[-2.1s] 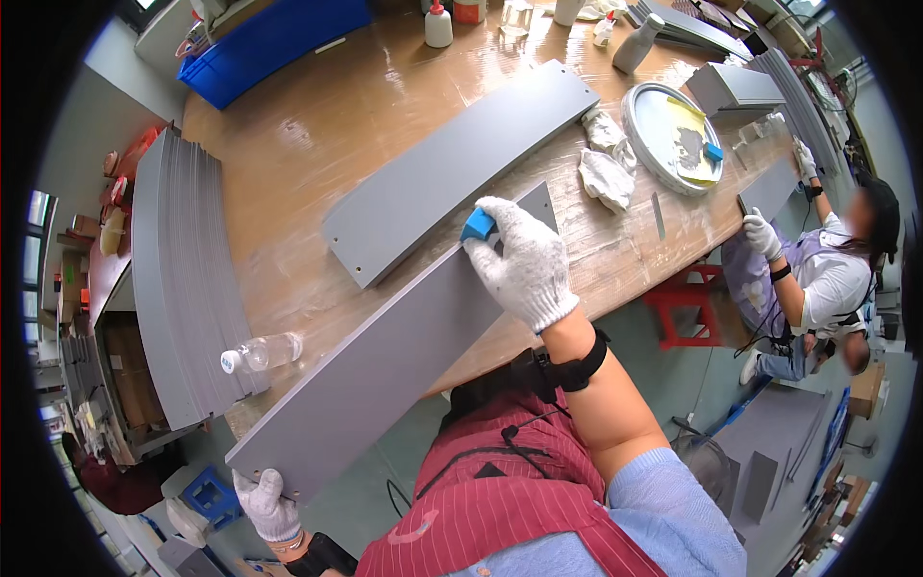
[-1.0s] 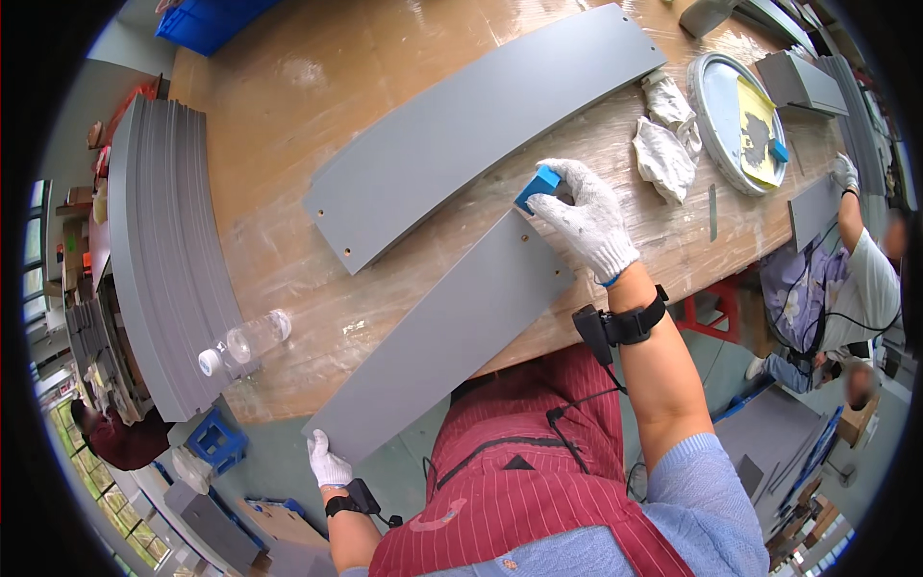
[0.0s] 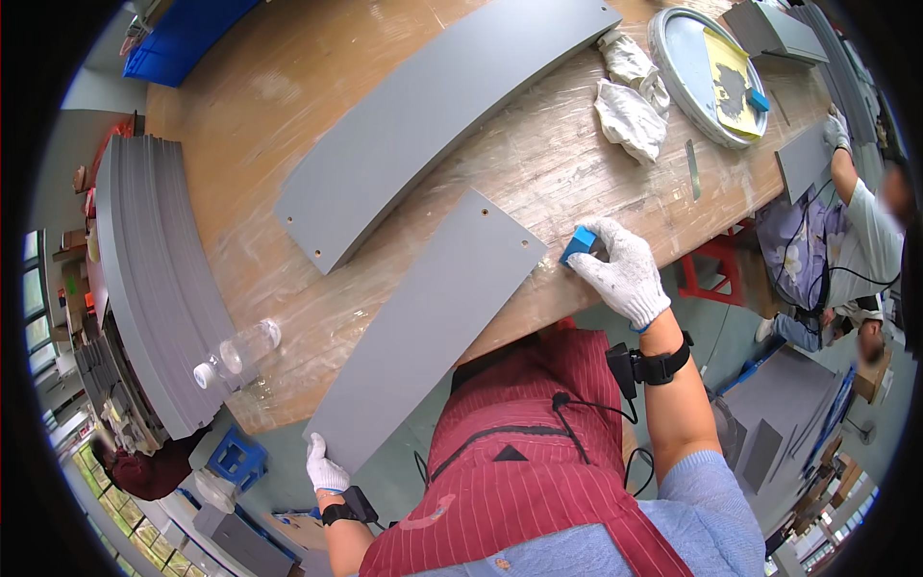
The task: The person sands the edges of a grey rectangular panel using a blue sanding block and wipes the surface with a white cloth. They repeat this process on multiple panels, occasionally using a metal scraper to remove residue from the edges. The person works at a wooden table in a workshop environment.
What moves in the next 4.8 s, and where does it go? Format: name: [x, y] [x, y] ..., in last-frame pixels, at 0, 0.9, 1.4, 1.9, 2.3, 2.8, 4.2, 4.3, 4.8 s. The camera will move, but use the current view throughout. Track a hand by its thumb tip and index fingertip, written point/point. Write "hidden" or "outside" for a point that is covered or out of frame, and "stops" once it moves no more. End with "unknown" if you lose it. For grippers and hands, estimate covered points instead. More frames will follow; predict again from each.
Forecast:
grey rectangular panel: [421, 325] [410, 326] [426, 301] [450, 258] [461, 255] [486, 235] [438, 326] [428, 336] [420, 332]
blue sanding block: [578, 245] [522, 293] [502, 310] [478, 331] [521, 289] [666, 228] [390, 496] [380, 506] [441, 448]
left hand: [314, 432]/[321, 424] [307, 430]/[320, 426] [314, 419]/[327, 415] [312, 384]/[328, 379] [322, 393]/[324, 365] [307, 359]/[323, 334] [303, 387]/[334, 350] [302, 389]/[337, 354] [306, 370]/[345, 343]
right hand: [576, 256]/[580, 229] [516, 303]/[532, 272] [497, 320]/[509, 290] [477, 342]/[479, 318] [526, 309]/[530, 257] [665, 239]/[678, 209] [392, 510]/[360, 516] [390, 516]/[352, 523] [423, 454]/[402, 468]

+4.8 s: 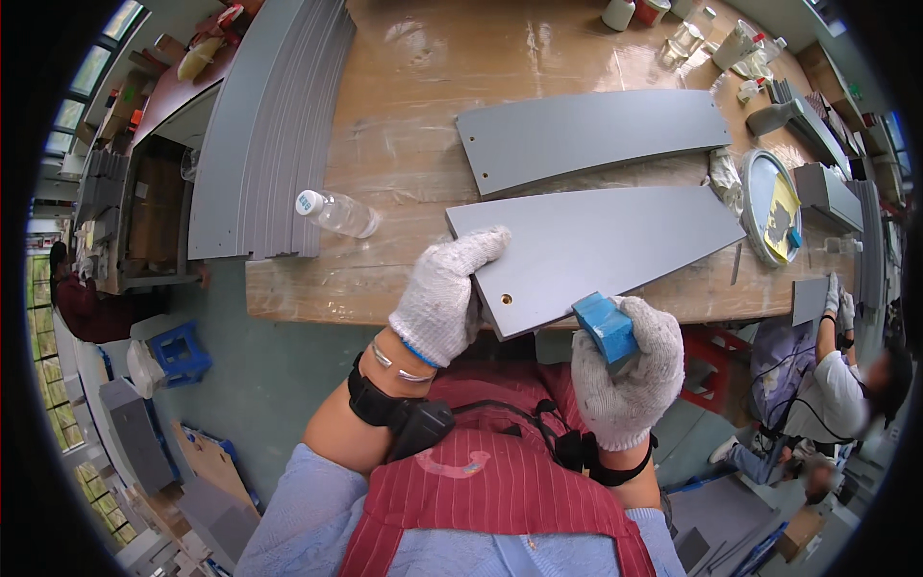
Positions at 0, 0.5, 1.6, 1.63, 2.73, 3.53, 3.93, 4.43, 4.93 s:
grey rectangular panel: [609, 245] [613, 232] [594, 237] [586, 236] [544, 255] [546, 235] [532, 237] [568, 228] [556, 265]
blue sanding block: [606, 326] [627, 316] [774, 241] stops
white cloth: [725, 179] [725, 179] [719, 187] [714, 191] [675, 217] [548, 221] [341, 276] [654, 308] [669, 270]
left hand: [493, 234]/[516, 239] [477, 224]/[500, 220] [425, 236]/[407, 203] [412, 245]/[396, 211] [370, 286]/[370, 256] [323, 237]/[399, 207] [305, 236]/[377, 205] [431, 263]/[431, 222] [374, 248]/[405, 217]
right hand: [578, 335]/[618, 304] [605, 324]/[657, 297] [741, 192]/[744, 174] [733, 195]/[733, 177] [684, 220]/[686, 194] [552, 235]/[572, 168] [380, 344]/[348, 287] [667, 314]/[661, 297] [682, 259]/[683, 243]

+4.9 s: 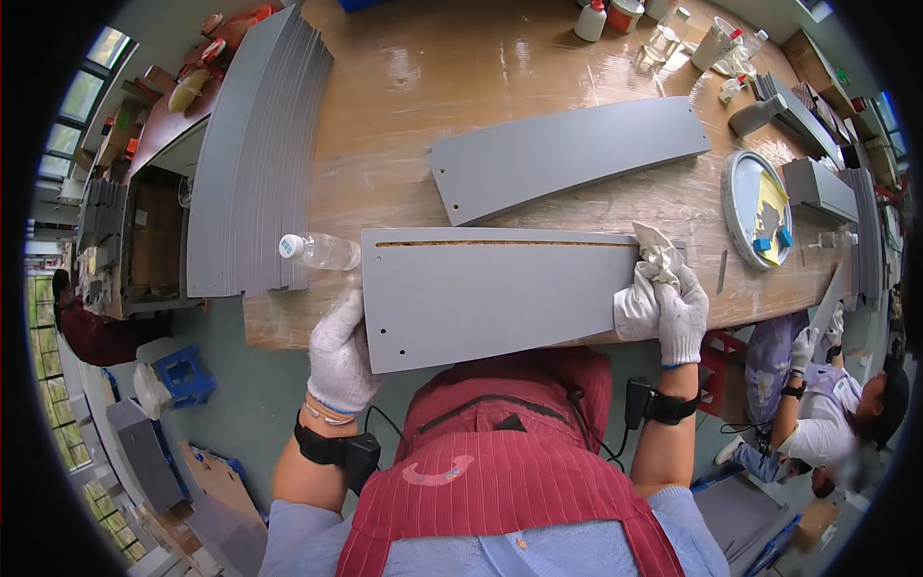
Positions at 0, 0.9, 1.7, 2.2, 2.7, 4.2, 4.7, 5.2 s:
grey rectangular panel: [519, 294] [544, 284] [567, 287] [530, 292] [496, 261] [218, 149] [226, 132] [226, 132]
white cloth: [648, 284] [697, 288] [455, 261] [489, 265] [713, 312] [620, 231] stops
left hand: [347, 289]/[376, 257] [399, 320]/[392, 274] [422, 344]/[413, 293] [416, 339]/[410, 296] [327, 318]/[332, 276] [208, 282]/[209, 301] [217, 293]/[219, 310] [201, 292]/[209, 310]
right hand: [658, 274]/[659, 258] [702, 288]/[705, 277] [463, 276]/[445, 231] [497, 265]/[477, 239] [729, 314]/[734, 304] unknown

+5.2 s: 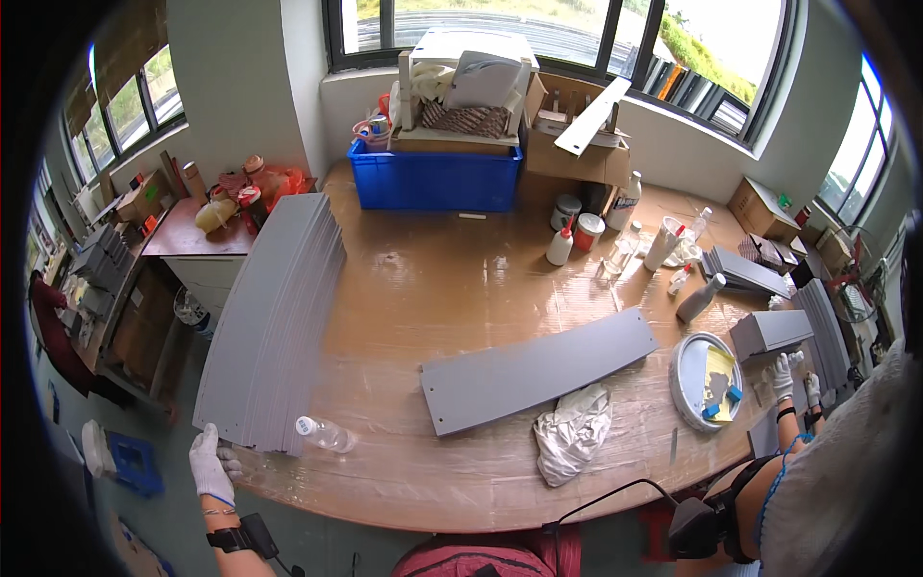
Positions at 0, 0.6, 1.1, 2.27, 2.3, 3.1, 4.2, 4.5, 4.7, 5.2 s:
white cloth: [573, 433] [573, 433] [619, 419] [683, 393] [687, 394] [629, 414] [592, 356] stops
grey rectangular panel: [541, 369] [541, 369] [555, 367] [533, 439] [533, 448] [506, 474] [526, 475] stops
thin metal scraper: [674, 444] [674, 444] [674, 444] [674, 444] [674, 444] [674, 444] [670, 442] [660, 479] [668, 488] [639, 460]
left hand: [206, 422]/[210, 440] [376, 468]/[370, 468] [457, 409]/[425, 368] [395, 486]/[385, 463] [393, 492]/[383, 467] [388, 480]/[390, 471] [366, 468]/[369, 471] [364, 469]/[366, 470] [366, 471]/[367, 468] [381, 484]/[376, 466]
right hand: [773, 506]/[868, 409] [601, 424]/[621, 390] [625, 437]/[632, 429] [682, 393]/[681, 381] [686, 396]/[685, 385] [606, 434]/[615, 417] [668, 448]/[676, 444] [660, 488]/[668, 484] [662, 495]/[671, 492] [638, 469]/[647, 461]

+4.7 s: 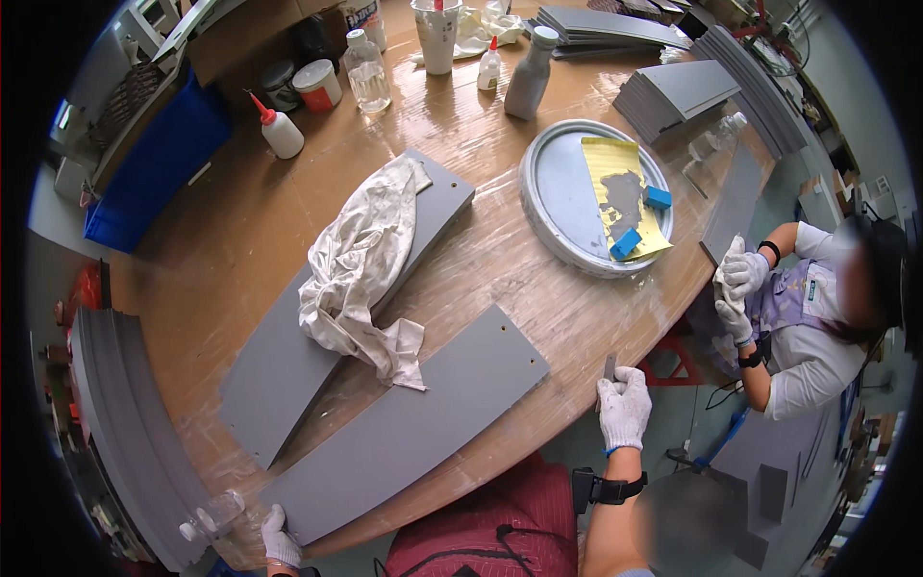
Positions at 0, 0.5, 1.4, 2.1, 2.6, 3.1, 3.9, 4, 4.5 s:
thin metal scraper: [610, 366] [538, 363] [544, 369] [534, 360] [489, 370] [534, 354] [434, 421] [470, 397] [486, 321]
left hand: [277, 508]/[280, 499] [291, 516]/[280, 496] stops
right hand: [604, 384]/[615, 374] [540, 380]/[548, 363] [542, 385]/[547, 370] [529, 379]/[536, 362] [489, 390]/[492, 371] [523, 374]/[528, 355] [456, 428]/[450, 409] [465, 421]/[463, 400] [481, 349]/[482, 325]

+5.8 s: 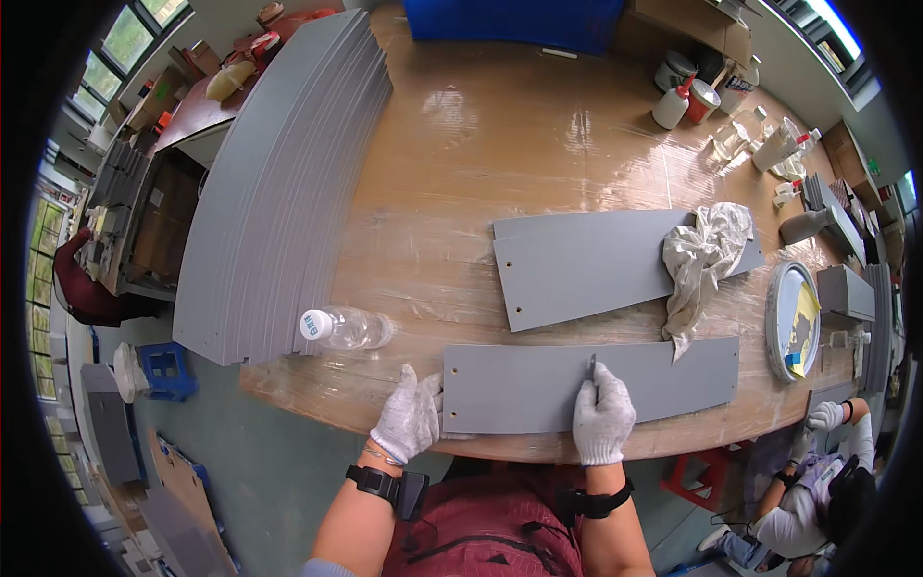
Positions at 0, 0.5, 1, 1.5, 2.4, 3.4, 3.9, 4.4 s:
grey rectangular panel: [598, 387] [598, 383] [605, 386] [605, 390] [580, 393] [576, 388] stops
thin metal scraper: [593, 365] [515, 354] [471, 377] [615, 373] [732, 362] stops
left hand: [402, 361]/[462, 371] [404, 357]/[471, 372] [405, 359]/[466, 372] [448, 377]/[458, 370] [425, 367]/[430, 369] stops
right hand: [578, 387]/[584, 368] [502, 384]/[505, 364] [475, 396]/[475, 376] [616, 393]/[621, 374] [726, 373]/[731, 365] stops

